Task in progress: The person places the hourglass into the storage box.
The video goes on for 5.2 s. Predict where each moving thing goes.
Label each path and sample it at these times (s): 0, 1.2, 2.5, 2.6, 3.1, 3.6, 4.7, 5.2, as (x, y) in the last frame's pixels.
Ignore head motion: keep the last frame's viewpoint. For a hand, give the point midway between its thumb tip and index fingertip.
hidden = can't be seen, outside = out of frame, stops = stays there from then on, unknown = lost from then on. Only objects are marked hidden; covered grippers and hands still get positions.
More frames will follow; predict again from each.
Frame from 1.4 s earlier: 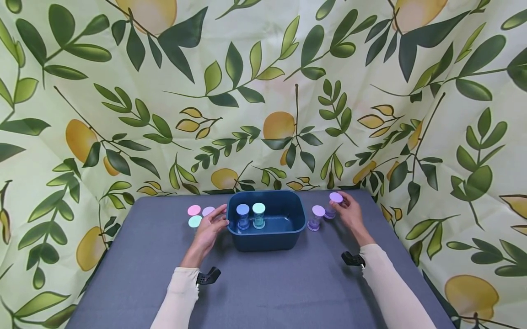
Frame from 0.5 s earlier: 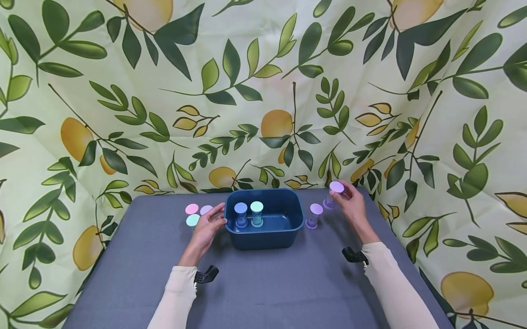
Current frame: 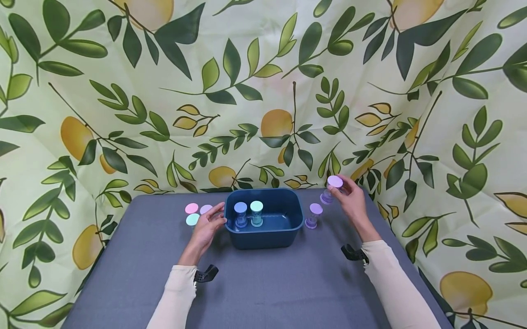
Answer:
purple hourglass: (330, 190) (309, 186) (282, 196) (281, 197) (275, 201) (273, 202) (270, 210) (270, 212)
right hand: (338, 181) (315, 177) (285, 188) (284, 190) (277, 194) (275, 196) (272, 205) (272, 208)

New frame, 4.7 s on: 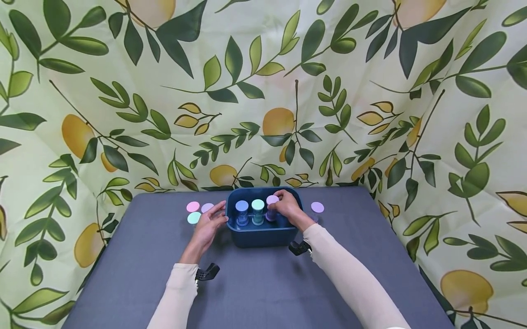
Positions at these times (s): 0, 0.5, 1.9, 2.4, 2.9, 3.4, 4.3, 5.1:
right hand: (273, 203) (274, 207) (276, 199) (285, 193) (300, 193) (315, 194) (327, 201) (325, 206)

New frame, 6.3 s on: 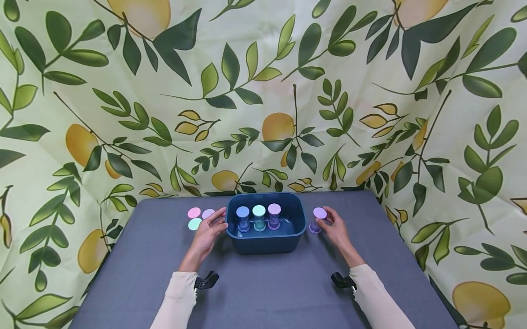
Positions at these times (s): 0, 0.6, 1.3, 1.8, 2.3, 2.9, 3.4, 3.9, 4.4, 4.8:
purple hourglass: (317, 220) (316, 220) (319, 219) (319, 214) (316, 206) (305, 201) (293, 203) (280, 205) (266, 209) (257, 212)
right hand: (324, 215) (324, 215) (329, 211) (332, 205) (329, 196) (320, 190) (306, 191) (290, 194) (276, 199) (265, 203)

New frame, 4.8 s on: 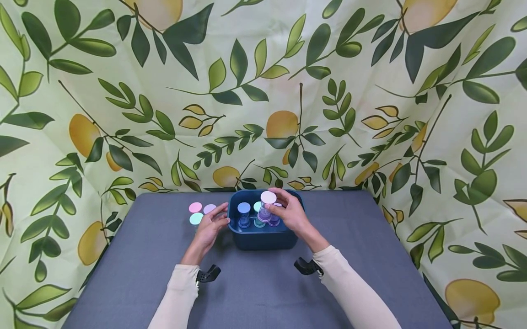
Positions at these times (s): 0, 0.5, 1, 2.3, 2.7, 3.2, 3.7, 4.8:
purple hourglass: (266, 207) (256, 211) (246, 218) (242, 224) stops
right hand: (268, 199) (257, 205) (247, 212) (241, 225) (242, 228) (244, 230) (245, 229) (254, 217)

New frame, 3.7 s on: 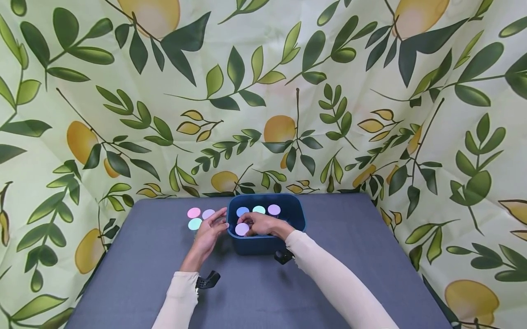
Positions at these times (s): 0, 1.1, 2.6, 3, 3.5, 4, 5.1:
right hand: (243, 233) (253, 221) (302, 202) (308, 206) (310, 209) stops

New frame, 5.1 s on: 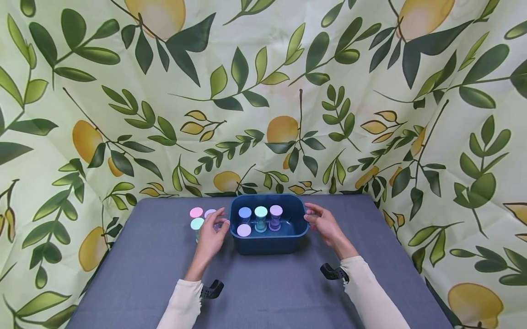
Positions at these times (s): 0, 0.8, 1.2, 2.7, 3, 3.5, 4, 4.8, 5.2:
mint green hourglass: (198, 228) (198, 228) (200, 230) (201, 232) (201, 233) (200, 236) (199, 233) (207, 222) (215, 215)
left hand: (228, 216) (194, 221) (195, 226) (199, 228) (200, 230) (199, 232) (199, 228) (209, 216) (218, 208)

